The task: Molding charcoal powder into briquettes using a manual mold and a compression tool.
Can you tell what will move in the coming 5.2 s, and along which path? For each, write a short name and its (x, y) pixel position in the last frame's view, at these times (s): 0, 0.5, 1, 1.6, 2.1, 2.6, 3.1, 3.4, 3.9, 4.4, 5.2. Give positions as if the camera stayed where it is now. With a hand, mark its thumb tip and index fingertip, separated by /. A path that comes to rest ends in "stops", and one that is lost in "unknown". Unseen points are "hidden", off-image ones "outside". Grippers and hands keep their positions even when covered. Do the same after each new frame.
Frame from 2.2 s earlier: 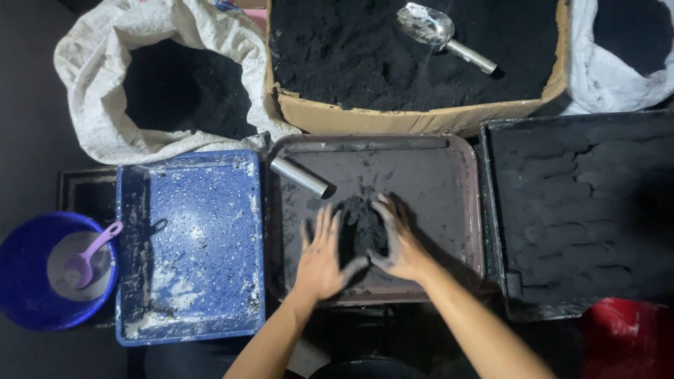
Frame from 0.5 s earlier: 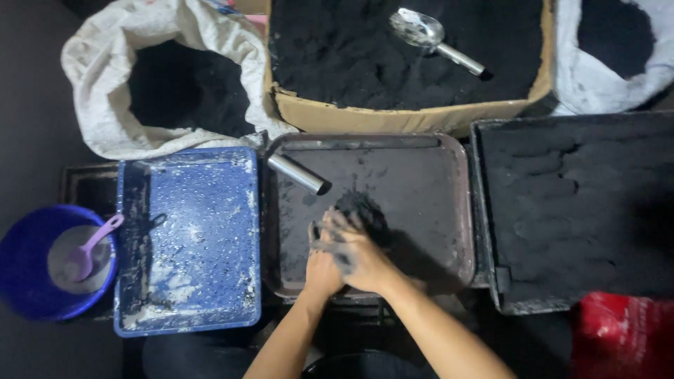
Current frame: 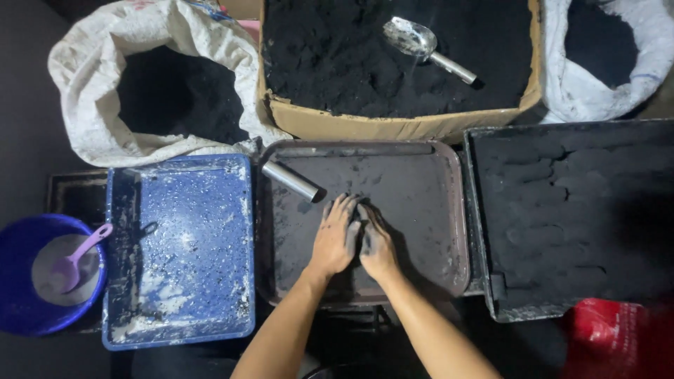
metal tube mold: (294, 181) (294, 181) (292, 177) (377, 224) (365, 243) (355, 253) (347, 265) (343, 247) (350, 242) (364, 243) (370, 242)
left hand: (358, 223)/(356, 200) (366, 247)/(344, 206) (360, 263)/(335, 224) (333, 231)/(328, 214) (329, 249)/(337, 237) (324, 254)/(318, 244) (314, 242)/(315, 240) (313, 223)/(311, 218) (321, 232)/(310, 226) (353, 234)/(342, 230) (374, 221)/(360, 228)
right hand: (364, 232)/(356, 207) (370, 232)/(360, 210) (310, 212)/(307, 173) (389, 254)/(416, 220) (391, 256)/(395, 243) (369, 261)/(382, 257) (372, 286)/(385, 277) (373, 268)/(381, 268) (369, 252)/(376, 253) (384, 259)/(391, 244) (389, 256)/(390, 252)

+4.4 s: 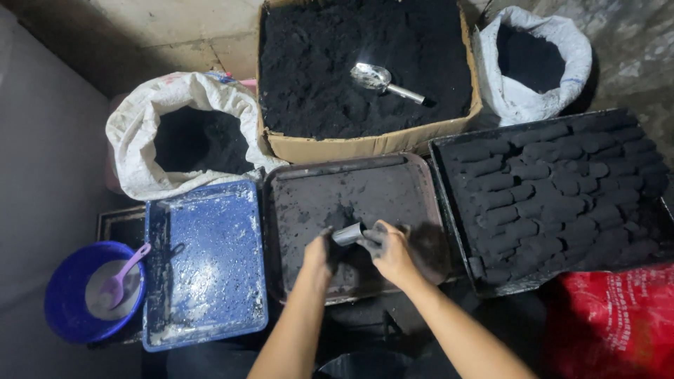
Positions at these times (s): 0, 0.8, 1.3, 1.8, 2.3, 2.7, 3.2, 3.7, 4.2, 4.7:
metal tube mold: (347, 234) (352, 233) (348, 232) (344, 240) (355, 224) (358, 232) (383, 231) (393, 217) (391, 200) (395, 224)
left hand: (339, 229)/(332, 230) (355, 218)/(348, 229) (356, 213)/(340, 224) (340, 221)/(354, 225) (357, 210)/(363, 218) (359, 212)/(361, 217) (357, 217)/(385, 226) (353, 254)/(341, 218) (335, 240)/(342, 223) (340, 250)/(337, 218)
right hand: (367, 248)/(371, 235) (370, 244)/(371, 241) (369, 236)/(374, 242) (381, 247)/(367, 245) (400, 250)/(381, 236) (381, 233)/(382, 226) (387, 242)/(392, 221) (390, 230)/(399, 208) (383, 209)/(395, 192) (398, 218)/(410, 201)

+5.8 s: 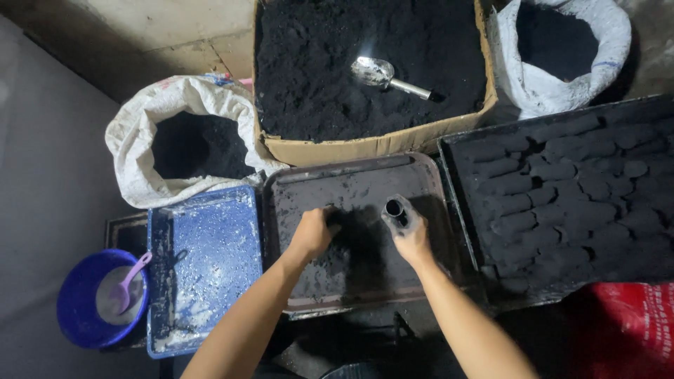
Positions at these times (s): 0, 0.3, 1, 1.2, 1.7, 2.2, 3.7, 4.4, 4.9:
left hand: (332, 225)/(337, 221) (348, 216)/(355, 214) (387, 211)/(388, 212) (387, 210)/(391, 210) (361, 258)/(347, 221) (343, 237)/(343, 225) (350, 246)/(360, 243) (377, 205)/(381, 211) (384, 204)/(383, 209)
right hand: (381, 218)/(394, 199) (384, 218)/(395, 201) (399, 224)/(393, 214) (398, 224)/(394, 213) (383, 217)/(394, 205) (382, 216)/(395, 204) (381, 216)/(394, 202) (392, 223)/(395, 210) (392, 220)/(393, 206)

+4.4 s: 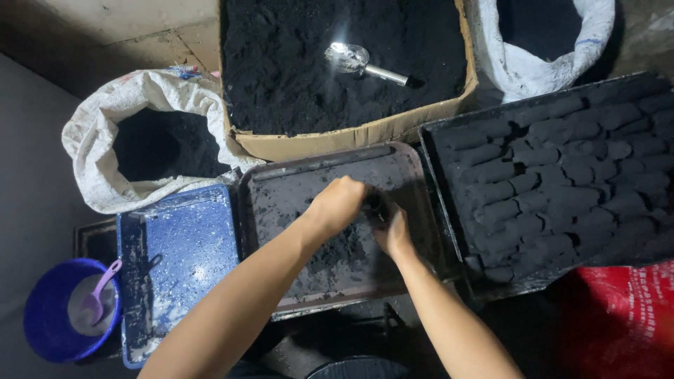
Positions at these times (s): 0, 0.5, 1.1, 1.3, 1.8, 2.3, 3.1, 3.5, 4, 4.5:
left hand: (351, 198)/(356, 204) (359, 196)/(358, 202) (365, 199)/(369, 200) (346, 216)/(355, 188) (356, 248)/(357, 216) (327, 246)/(338, 238) (365, 204)/(376, 205) (372, 203)/(380, 200) (335, 218)/(346, 202) (323, 257)/(333, 247)

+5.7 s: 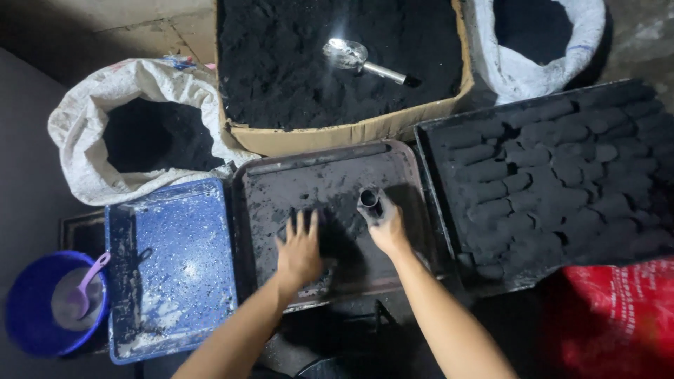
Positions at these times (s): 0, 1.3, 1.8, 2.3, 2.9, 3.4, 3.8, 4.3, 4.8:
left hand: (334, 263)/(314, 214) (355, 203)/(367, 199) (338, 238)/(345, 190) (340, 263)/(349, 250) (356, 198)/(367, 196) (340, 237)/(313, 196) (307, 256)/(307, 241) (348, 206)/(357, 198) (350, 197)/(361, 186)
right hand: (356, 208)/(367, 200) (364, 211)/(368, 200) (360, 207)/(367, 195) (357, 206)/(367, 199) (365, 211)/(371, 203) (357, 209)/(364, 200) (353, 209)/(363, 198) (365, 218)/(370, 202) (372, 220)/(371, 204)

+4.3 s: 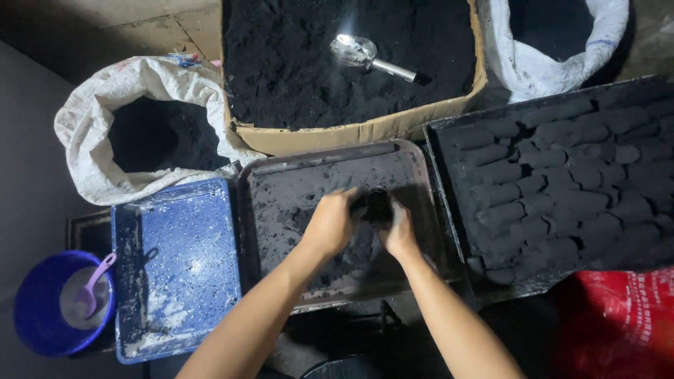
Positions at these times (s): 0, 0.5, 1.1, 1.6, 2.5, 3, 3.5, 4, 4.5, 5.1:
left hand: (357, 209)/(366, 201) (360, 201)/(371, 189) (373, 186)/(370, 188) (375, 223)/(372, 193) (331, 296)/(296, 243) (349, 250)/(326, 210) (332, 262)/(333, 232) (315, 242)/(318, 240) (372, 209)/(368, 201) (360, 210)/(366, 188)
right hand: (374, 220)/(380, 204) (381, 223)/(380, 206) (379, 215)/(374, 208) (372, 212)/(376, 197) (370, 214)/(374, 194) (370, 215)/(376, 197) (373, 214)/(381, 199) (374, 213)/(381, 202) (387, 216)/(386, 208) (380, 217)/(378, 201)

